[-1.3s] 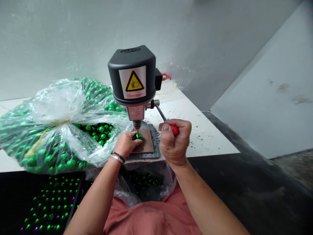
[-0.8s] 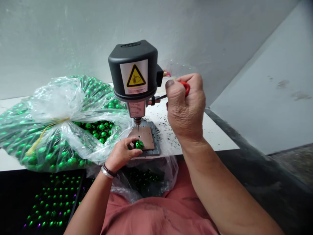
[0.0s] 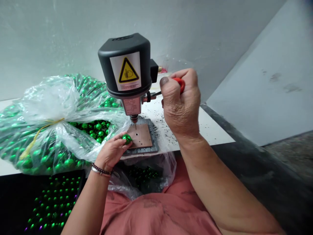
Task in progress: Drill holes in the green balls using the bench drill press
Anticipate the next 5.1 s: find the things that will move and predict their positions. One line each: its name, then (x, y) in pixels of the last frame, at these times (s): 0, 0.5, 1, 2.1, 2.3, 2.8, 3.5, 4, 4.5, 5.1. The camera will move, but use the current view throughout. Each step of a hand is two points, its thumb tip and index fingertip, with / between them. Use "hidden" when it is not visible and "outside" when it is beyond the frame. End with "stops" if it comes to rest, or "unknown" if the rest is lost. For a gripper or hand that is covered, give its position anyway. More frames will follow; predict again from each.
drill press lever with red knob: (177, 86) (178, 86) (178, 86) (172, 115) (171, 118) (175, 84) (176, 83) (176, 86) (176, 89) (176, 90)
shiny green ball: (127, 140) (133, 133) (137, 132) (137, 133) (137, 133) (136, 134) hidden hidden hidden hidden
shiny green ball: hidden hidden hidden hidden hidden hidden hidden hidden (100, 127) (91, 127)
left hand: (126, 140)/(126, 134) (134, 134)/(134, 130) (139, 135)/(138, 128) (139, 135)/(136, 128) (139, 135)/(136, 128) (139, 137)/(137, 131) (106, 131)/(107, 123) (111, 135)/(113, 125) (96, 129)/(95, 122) (87, 122)/(97, 123)
right hand: (164, 76)/(168, 85) (165, 77)/(170, 85) (167, 77)/(167, 85) (161, 113)/(164, 111) (160, 114)/(164, 112) (164, 79)/(166, 87) (163, 73)/(166, 82) (162, 78)/(166, 85) (163, 81)/(166, 86) (163, 82)/(165, 88)

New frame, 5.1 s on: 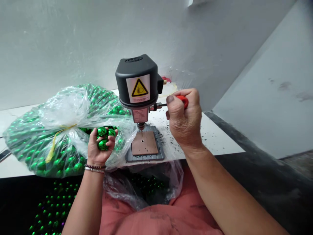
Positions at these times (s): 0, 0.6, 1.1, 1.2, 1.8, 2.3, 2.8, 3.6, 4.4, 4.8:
drill press lever with red knob: (181, 102) (182, 102) (183, 100) (182, 99) (183, 99) (180, 81) (180, 82) (179, 119) (174, 132) (179, 86)
shiny green ball: (102, 133) (103, 130) (138, 141) (140, 139) (141, 138) (141, 138) (143, 139) (143, 139) (143, 139) (145, 150)
left hand: (98, 128)/(107, 129) (99, 126)/(104, 130) (141, 144)/(138, 138) (142, 144)/(139, 137) (143, 142)/(140, 136) (143, 142)/(140, 135) (145, 144)/(142, 134) (145, 142)/(143, 137) (145, 142)/(143, 138) (147, 156)/(145, 145)
right hand: (169, 96)/(172, 100) (169, 96)/(172, 99) (171, 94)/(173, 98) (172, 93)/(173, 98) (173, 92)/(173, 99) (168, 71)/(176, 85) (164, 74)/(174, 85) (170, 117)/(173, 119) (167, 128)/(170, 125) (171, 78)/(173, 88)

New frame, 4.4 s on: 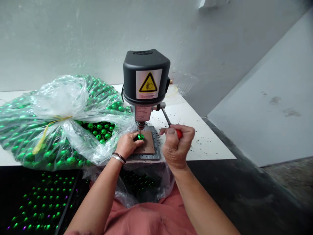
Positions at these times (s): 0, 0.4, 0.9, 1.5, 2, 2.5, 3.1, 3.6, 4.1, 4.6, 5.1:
drill press lever with red knob: (176, 133) (189, 86) (190, 88) (190, 89) (191, 90) (192, 91) (185, 121) (181, 127) (184, 123) (190, 100) (189, 104)
shiny green ball: (141, 138) (142, 149) hidden hidden hidden hidden hidden hidden hidden hidden hidden
shiny green ball: hidden hidden (123, 146) (134, 142) (141, 137) (145, 137) (143, 137) (141, 137) (140, 137) (131, 200) hidden
left hand: (143, 140)/(141, 136) (144, 154)/(143, 144) (114, 130)/(127, 134) (131, 141)/(132, 135) (139, 139)/(138, 134) (144, 142)/(142, 134) (143, 141)/(142, 135) (143, 141)/(142, 135) (143, 142)/(141, 135) (106, 129)/(109, 126) (111, 137)/(110, 128)
right hand: (169, 128)/(173, 126) (182, 76)/(182, 87) (179, 78)/(181, 89) (178, 80)/(180, 91) (180, 80)/(181, 90) (180, 81)/(182, 89) (177, 114)/(179, 119) (174, 122)/(174, 122) (175, 118)/(175, 120) (179, 92)/(178, 98) (178, 96)/(178, 100)

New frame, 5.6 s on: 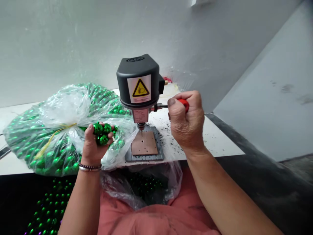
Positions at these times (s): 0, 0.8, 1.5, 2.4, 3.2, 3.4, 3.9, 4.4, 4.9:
drill press lever with red knob: (182, 106) (183, 106) (183, 106) (184, 107) (184, 107) (184, 107) (184, 107) (185, 107) (183, 87)
shiny green ball: (97, 129) (137, 140) (134, 141) (117, 136) (143, 138) (139, 139) (145, 138) (147, 138) (147, 138)
shiny green ball: (103, 140) (125, 137) (121, 137) (109, 143) (124, 141) (127, 140) hidden hidden hidden
left hand: (95, 124)/(105, 126) (136, 143)/(133, 136) (132, 144)/(129, 137) (112, 129)/(110, 133) (139, 143)/(137, 138) (137, 143)/(132, 136) (140, 142)/(138, 135) (143, 143)/(140, 136) (144, 142)/(141, 135)
right hand: (171, 99)/(173, 103) (173, 99)/(173, 103) (173, 100)/(172, 103) (173, 100)/(174, 104) (174, 101)/(173, 104) (175, 101)/(173, 104) (174, 101)/(173, 104) (175, 100)/(173, 103) (171, 78)/(176, 90)

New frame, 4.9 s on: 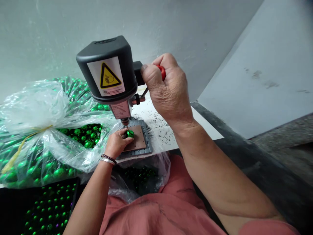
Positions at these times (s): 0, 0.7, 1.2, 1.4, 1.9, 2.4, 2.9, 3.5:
drill press lever with red knob: (159, 73) (161, 88) (161, 96) (161, 97) (160, 112) (159, 118) (160, 116) (160, 93)
shiny green ball: (130, 134) (129, 136) (127, 137) (127, 136) (126, 136) (125, 137) (126, 137) (135, 210)
left hand: (131, 137)/(129, 130) (131, 139)/(128, 130) (132, 139)/(129, 130) (132, 138)/(129, 131) (132, 138)/(129, 133) (132, 138)/(129, 134) (132, 138)/(130, 134) (115, 135)/(119, 139)
right hand: (144, 62)/(153, 77) (146, 78)/(152, 87) (149, 90)/(152, 96) (147, 90)/(152, 96) (148, 107)/(154, 111) (150, 115)/(152, 115) (151, 111)/(152, 112) (148, 88)/(152, 92)

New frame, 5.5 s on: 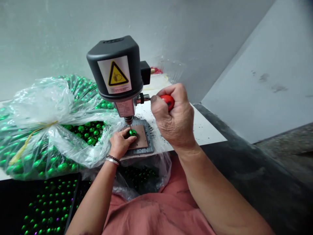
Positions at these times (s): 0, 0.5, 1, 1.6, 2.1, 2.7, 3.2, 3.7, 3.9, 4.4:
drill press lever with red knob: (167, 102) (163, 117) (162, 123) (164, 85) (165, 89) (165, 91) (164, 87) (165, 88) (165, 79) (165, 76)
shiny green ball: (133, 133) (132, 134) (132, 134) (133, 190) hidden hidden hidden hidden hidden hidden
shiny green ball: hidden hidden hidden hidden hidden (87, 130) (129, 149) (124, 138) (127, 135) (131, 133)
shiny green ball: hidden hidden hidden hidden hidden (85, 140) (124, 165) (121, 152) hidden hidden
left hand: (134, 137)/(131, 129) (134, 137)/(131, 130) (134, 137)/(131, 130) (107, 136)/(109, 130) (101, 134)/(98, 131) (81, 124)/(89, 123) (129, 147)/(131, 140) (127, 139)/(124, 132) (132, 138)/(128, 134) (134, 138)/(130, 131)
right hand: (153, 98)/(159, 103) (153, 114)/(156, 114) (154, 118)/(156, 115) (152, 76)/(155, 85) (152, 81)/(156, 87) (152, 83)/(156, 89) (153, 78)/(156, 86) (154, 77)/(155, 85) (154, 67)/(156, 81) (152, 64)/(156, 78)

